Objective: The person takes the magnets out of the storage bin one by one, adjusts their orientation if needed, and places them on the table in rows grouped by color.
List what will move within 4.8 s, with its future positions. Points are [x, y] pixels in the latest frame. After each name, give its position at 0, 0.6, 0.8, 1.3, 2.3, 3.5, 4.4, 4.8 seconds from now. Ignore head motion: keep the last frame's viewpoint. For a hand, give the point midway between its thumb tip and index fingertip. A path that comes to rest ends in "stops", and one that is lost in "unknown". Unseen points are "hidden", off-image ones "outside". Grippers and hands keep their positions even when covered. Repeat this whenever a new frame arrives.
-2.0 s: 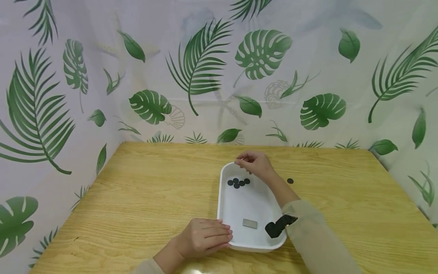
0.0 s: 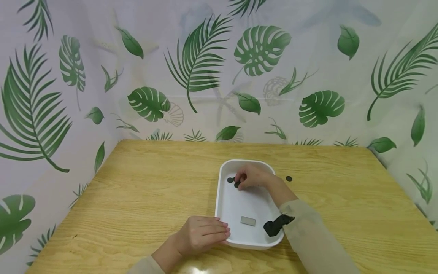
round black magnet: [236, 185] [237, 188] [237, 188] [234, 188] [234, 186] [233, 167] [233, 152] [238, 148]
right hand: [243, 182] [242, 184] [242, 185] [242, 184] [238, 184] [237, 166] [237, 154] [243, 150]

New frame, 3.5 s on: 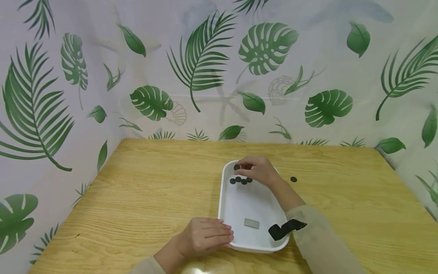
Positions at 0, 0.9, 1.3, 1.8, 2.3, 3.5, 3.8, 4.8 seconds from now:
round black magnet: [237, 167] [237, 153] [242, 149] [262, 147] [280, 151] [306, 163] [308, 167] [304, 177]
right hand: [241, 167] [241, 155] [247, 151] [265, 149] [280, 153] [304, 162] [305, 166] [302, 175]

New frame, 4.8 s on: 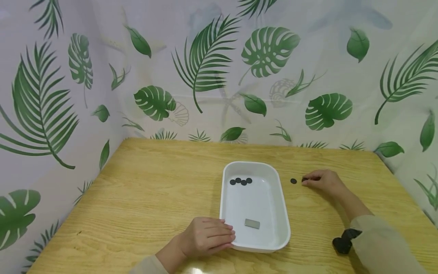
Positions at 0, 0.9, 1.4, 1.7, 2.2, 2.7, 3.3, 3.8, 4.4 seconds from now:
right hand: [302, 176] [306, 174] [309, 170] [306, 165] [296, 156] [284, 151] [266, 143] [250, 144] [238, 157]

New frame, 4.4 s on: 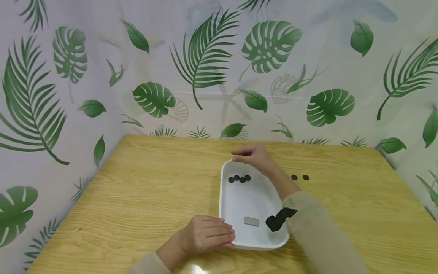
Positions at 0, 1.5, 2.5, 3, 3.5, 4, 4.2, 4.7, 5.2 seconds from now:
round black magnet: [231, 180] [232, 181] [232, 183] [232, 177] [233, 172] [234, 167] [235, 165] [240, 157] [243, 150]
right hand: [238, 154] [238, 180] [239, 181] [237, 176] [238, 172] [238, 167] [239, 166] [243, 158] [246, 152]

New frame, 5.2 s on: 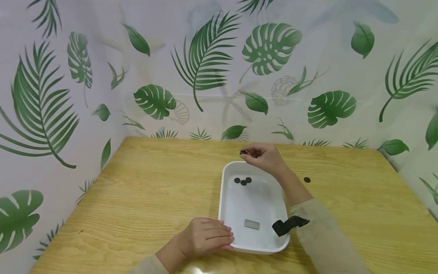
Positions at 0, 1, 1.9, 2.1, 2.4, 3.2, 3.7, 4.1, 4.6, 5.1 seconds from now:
round black magnet: [244, 152] [270, 148] [315, 155] [326, 154] [333, 150] [326, 162] [321, 168] [320, 172] [320, 176] [318, 178]
right hand: [247, 154] [272, 150] [312, 154] [322, 154] [329, 151] [321, 161] [317, 166] [315, 170] [314, 174] [313, 175]

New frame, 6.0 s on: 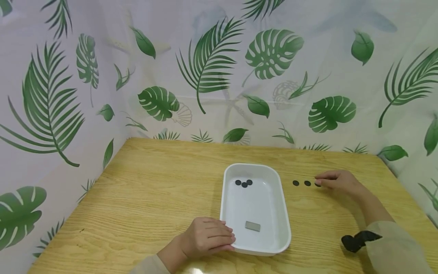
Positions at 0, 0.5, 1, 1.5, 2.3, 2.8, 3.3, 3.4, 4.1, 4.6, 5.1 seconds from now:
right hand: [314, 175] [307, 169] [297, 161] [281, 153] [259, 142] [250, 149] [244, 158] [244, 159] [242, 173] [248, 181] [249, 184]

